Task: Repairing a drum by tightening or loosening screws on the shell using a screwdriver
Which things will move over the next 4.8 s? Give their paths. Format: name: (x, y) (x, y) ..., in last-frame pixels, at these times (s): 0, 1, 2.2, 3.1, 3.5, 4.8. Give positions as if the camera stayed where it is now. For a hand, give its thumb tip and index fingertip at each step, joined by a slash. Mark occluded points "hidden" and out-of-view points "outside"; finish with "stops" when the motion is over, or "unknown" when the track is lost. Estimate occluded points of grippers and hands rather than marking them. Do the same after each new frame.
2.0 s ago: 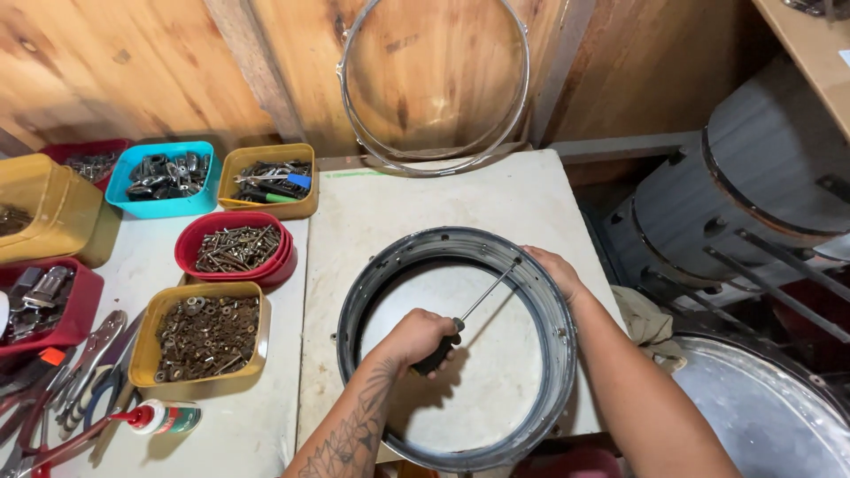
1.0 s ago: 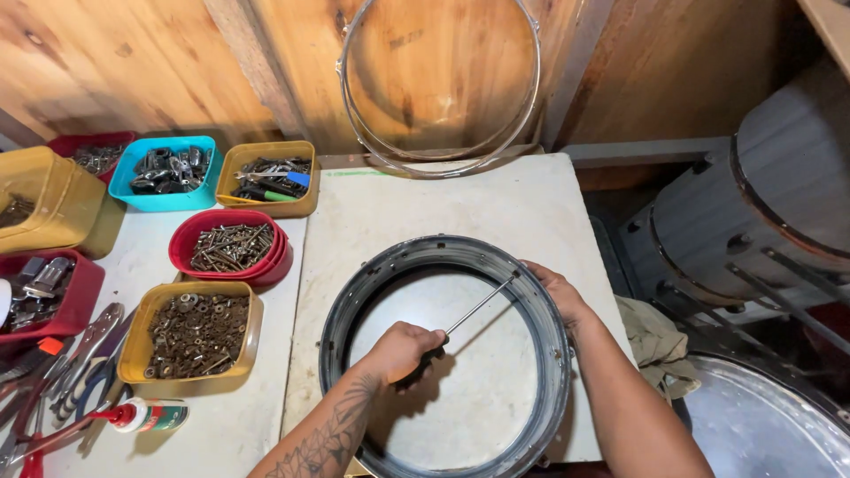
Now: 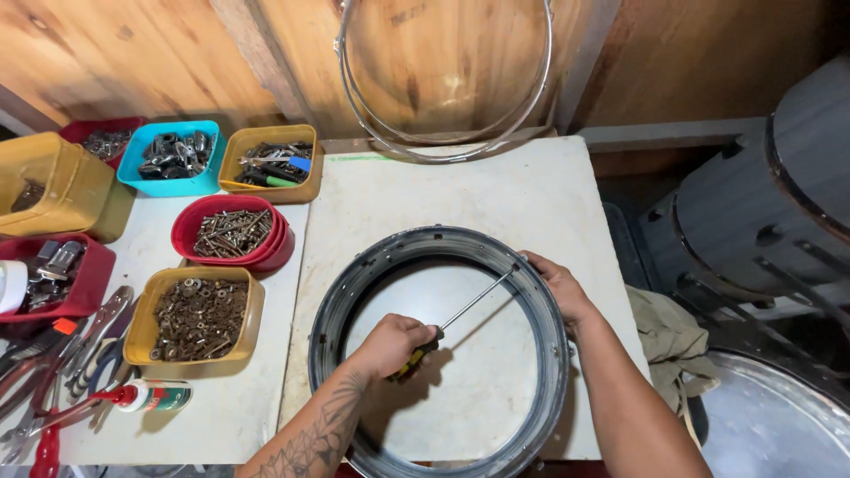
right hand: (523, 271)/(520, 251) (518, 279)/(515, 256) (515, 281)/(511, 261) (517, 276)/(508, 264) (516, 278)/(509, 262) (518, 284)/(516, 258)

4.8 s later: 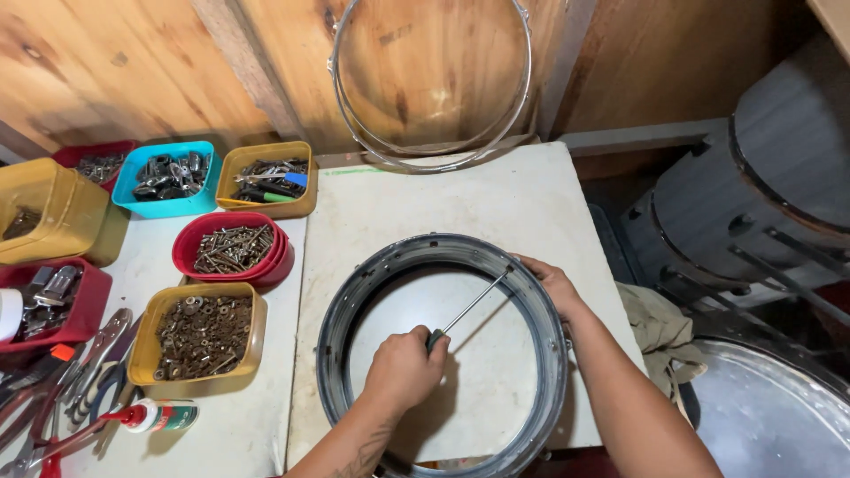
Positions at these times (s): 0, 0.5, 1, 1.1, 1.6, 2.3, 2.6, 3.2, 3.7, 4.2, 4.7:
left hand: (443, 340)/(424, 355) (446, 340)/(432, 347) (443, 349)/(439, 352) (447, 352)/(443, 356) (445, 361)/(445, 367) (444, 354)/(443, 378) (448, 357)/(444, 382) (450, 346)/(448, 374) (452, 344)/(451, 371) (455, 349)/(456, 367) (452, 355)/(453, 367)
right hand: (512, 282)/(509, 258) (546, 245)/(514, 245) (510, 285)/(511, 252) (513, 280)/(513, 251) (524, 303)/(514, 263) (523, 295)/(515, 260) stops

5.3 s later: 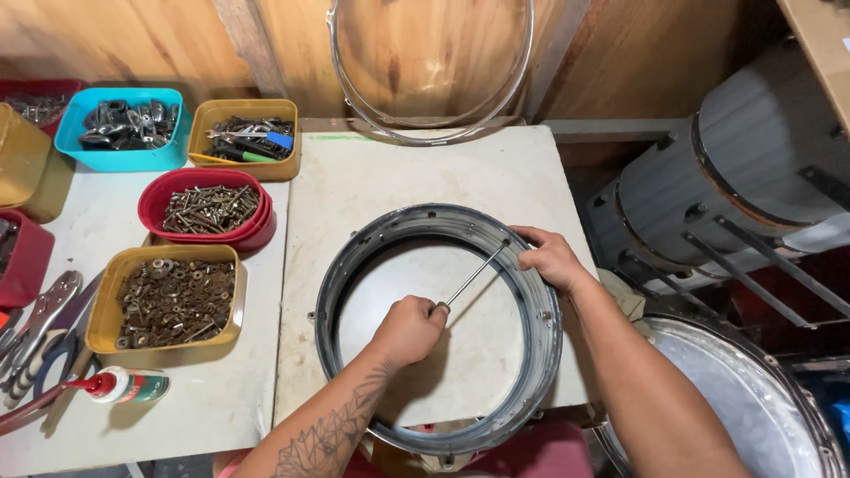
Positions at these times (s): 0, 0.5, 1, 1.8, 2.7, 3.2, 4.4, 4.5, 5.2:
left hand: (443, 314)/(436, 333) (442, 317)/(427, 311) (444, 305)/(445, 325) (447, 320)/(427, 318) (445, 307)/(445, 328) (447, 317)/(423, 326) (441, 300)/(443, 326) stops

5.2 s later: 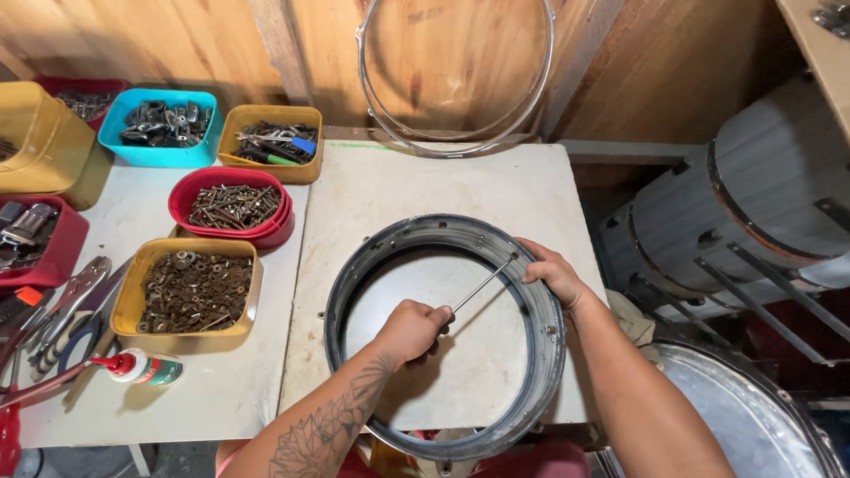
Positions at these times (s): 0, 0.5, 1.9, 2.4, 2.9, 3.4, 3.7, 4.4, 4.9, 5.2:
left hand: (446, 313)/(447, 336) (452, 322)/(432, 323) (453, 322)/(452, 335) (454, 313)/(443, 331) (451, 317)/(450, 332) (452, 313)/(438, 332) (454, 320)/(429, 330) (457, 321)/(440, 331) (451, 307)/(449, 334) (453, 321)/(436, 340)

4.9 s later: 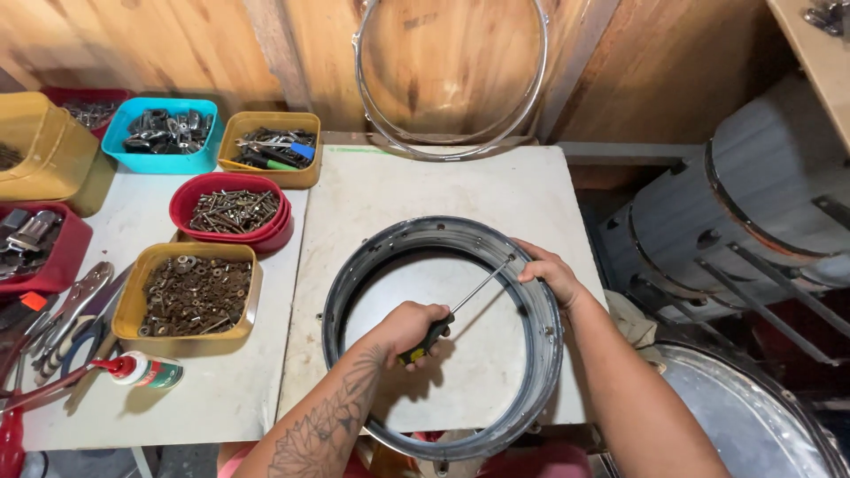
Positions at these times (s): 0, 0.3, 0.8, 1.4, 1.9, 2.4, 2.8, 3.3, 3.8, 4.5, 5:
black and yellow screwdriver: (453, 312) (444, 311) (380, 293) (400, 310) (417, 326) (434, 300) (439, 297) (446, 301) (447, 305) (429, 333) (430, 327)
gray drum shell: (442, 337) (440, 336) (432, 317) (428, 319) (431, 317) (448, 322) (452, 327) (454, 327) (451, 329) (443, 335) (449, 320)
left hand: (449, 309)/(447, 336) (450, 323)/(433, 342) (388, 322)/(369, 315) (396, 338)/(385, 321) (417, 351)/(405, 346) (435, 312)/(422, 310) (433, 314)/(421, 309) (438, 315)/(428, 311) (442, 319)/(427, 316) (414, 360)/(405, 354) (422, 351)/(412, 343)
right hand: (520, 280)/(506, 240) (522, 277)/(512, 236) (518, 273)/(538, 242) (535, 301)/(542, 287) (511, 264)/(527, 235) (488, 215)/(502, 218) (493, 214)/(504, 233) (498, 208)/(507, 227) (523, 260)/(525, 253) (552, 282)/(535, 243) (541, 228)/(525, 208)

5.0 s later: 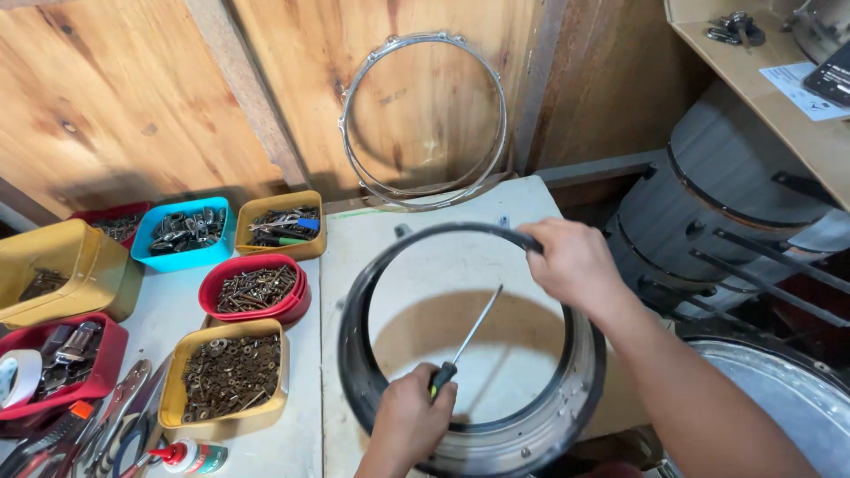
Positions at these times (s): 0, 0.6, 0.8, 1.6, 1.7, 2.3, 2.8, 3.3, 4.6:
black and yellow screwdriver: (454, 361) (473, 307) (466, 327) (466, 329) (466, 328) (471, 332) stops
left hand: (452, 386)/(441, 381) (472, 320)/(461, 327) (462, 346)/(454, 354) (462, 344)/(454, 349) (463, 343)/(455, 348) (470, 349)/(468, 352) (462, 335)/(467, 357) (465, 339)/(469, 356) (472, 337)/(475, 360)
right hand: (534, 250)/(516, 235) (531, 266)/(526, 263) (534, 283)/(527, 267) (527, 293)/(517, 263) (526, 296)/(516, 266) (512, 278)/(518, 263) (519, 261)/(515, 257) stops

